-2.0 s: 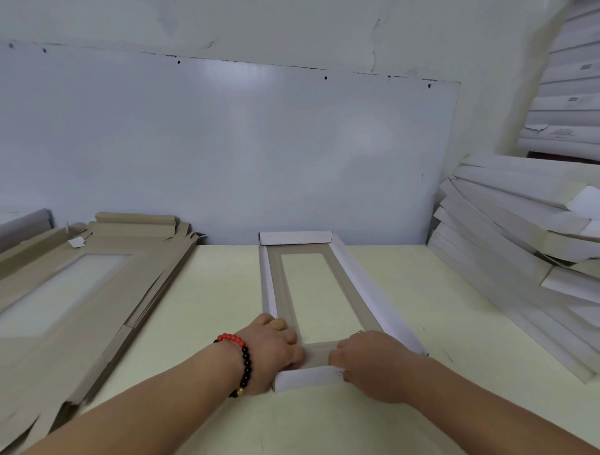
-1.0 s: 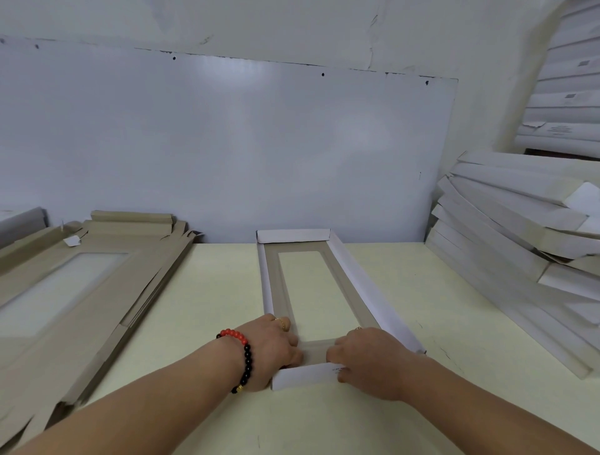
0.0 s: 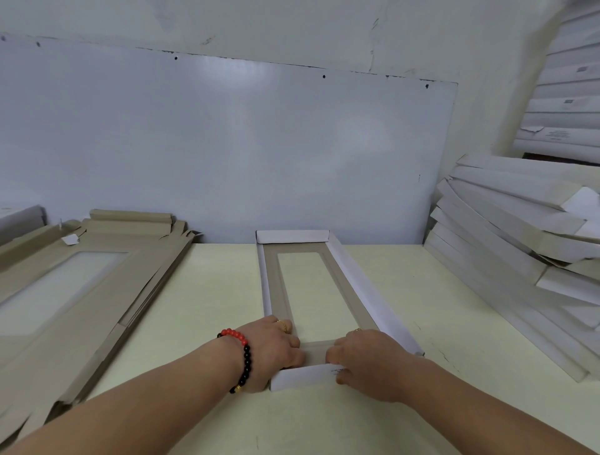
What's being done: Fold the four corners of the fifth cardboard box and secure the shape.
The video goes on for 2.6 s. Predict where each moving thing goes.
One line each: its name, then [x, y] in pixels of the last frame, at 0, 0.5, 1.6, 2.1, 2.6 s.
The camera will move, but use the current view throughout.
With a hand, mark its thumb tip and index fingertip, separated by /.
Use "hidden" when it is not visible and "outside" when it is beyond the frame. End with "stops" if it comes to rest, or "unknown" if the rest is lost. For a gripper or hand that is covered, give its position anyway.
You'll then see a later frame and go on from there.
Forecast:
left hand: [276, 366]/[295, 359] [273, 364]/[289, 360] [264, 370]/[298, 337] [299, 363]/[282, 308] [285, 327]/[270, 327]
right hand: [334, 365]/[332, 357] [333, 364]/[329, 356] [343, 367]/[329, 339] [400, 352]/[420, 360] [397, 349]/[412, 362]

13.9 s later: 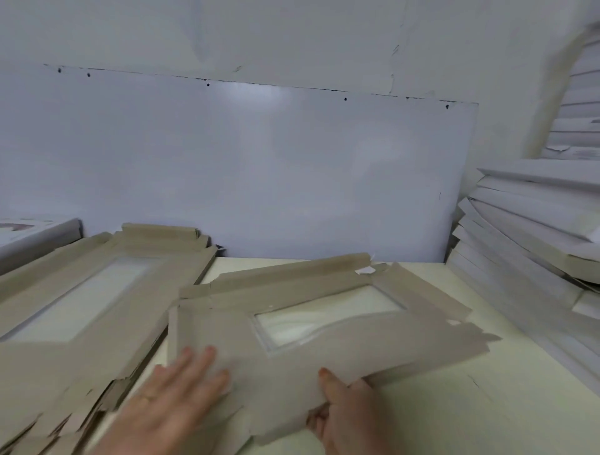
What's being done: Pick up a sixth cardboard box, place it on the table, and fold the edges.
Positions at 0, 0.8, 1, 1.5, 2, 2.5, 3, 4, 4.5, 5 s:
flat brown cardboard box blank with window: [328, 319] [327, 329] [331, 335] [341, 339] [337, 340] [348, 362] [342, 360] [343, 365] [345, 363] [348, 360]
left hand: [212, 390]/[250, 342] [225, 424]/[248, 417] [230, 403]/[241, 418] [326, 372]/[332, 329] [241, 384]/[226, 336] [230, 437]/[232, 360] [322, 347]/[315, 316] [281, 315]/[259, 289] unknown
right hand: [314, 372]/[316, 366] [443, 418]/[411, 354] outside/[420, 437] [308, 353]/[307, 313] [445, 376]/[453, 343] [517, 428]/[525, 401] [325, 332]/[327, 313] [381, 310]/[388, 295] unknown

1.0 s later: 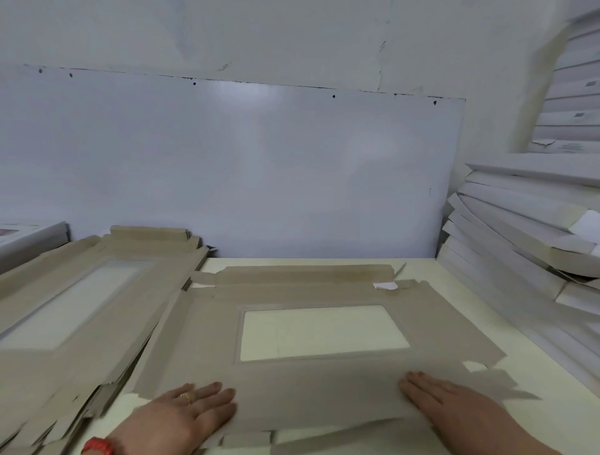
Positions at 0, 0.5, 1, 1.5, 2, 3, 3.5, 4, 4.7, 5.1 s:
flat brown cardboard box blank with window: [321, 333] [330, 337] [327, 338] [338, 359] [333, 358] [335, 362] [336, 360] [337, 357] stops
left hand: [218, 405]/[231, 420] [316, 371]/[322, 327] [231, 386]/[216, 337] [218, 439]/[221, 362] [314, 346]/[306, 315] [272, 314]/[251, 289] unknown
right hand: outside/[410, 431] [297, 352]/[295, 312] [434, 370]/[442, 337] [504, 419]/[513, 392] [316, 330]/[318, 311] [372, 306]/[379, 291] unknown

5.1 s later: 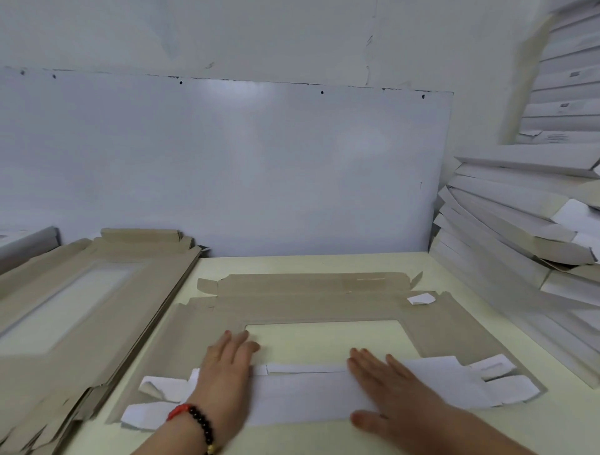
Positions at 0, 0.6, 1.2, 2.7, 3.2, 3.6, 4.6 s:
left hand: [232, 378]/[257, 340] [264, 422]/[285, 356] outside/[284, 438] [255, 430]/[257, 431] outside/[277, 399] [279, 439]/[285, 434] [254, 401]/[245, 400]
right hand: [351, 395]/[357, 363] [392, 440]/[374, 391] [373, 400]/[360, 399] [420, 399]/[420, 413] outside/[388, 418] [377, 415]/[387, 420] [476, 417]/[460, 393]

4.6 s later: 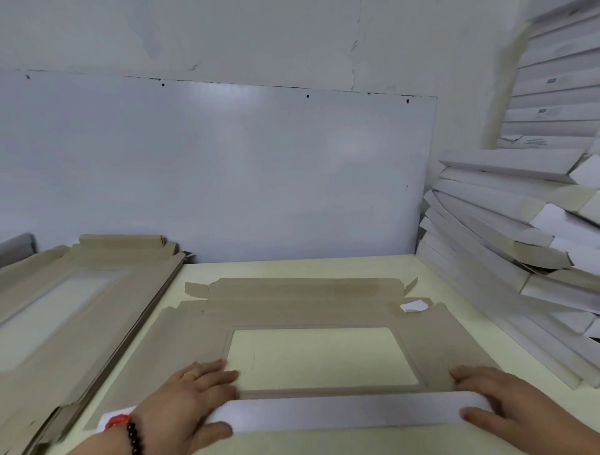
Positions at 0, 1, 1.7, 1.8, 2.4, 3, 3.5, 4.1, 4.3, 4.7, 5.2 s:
flat brown cardboard box blank with window: [315, 358] [297, 344] [301, 345] [301, 346] hidden hidden hidden [320, 362] stops
left hand: [235, 415]/[226, 413] [216, 398]/[239, 398] [241, 437]/outside [220, 416]/[243, 448] unknown
right hand: [461, 423]/[445, 399] outside [420, 428]/outside [416, 431]/outside unknown

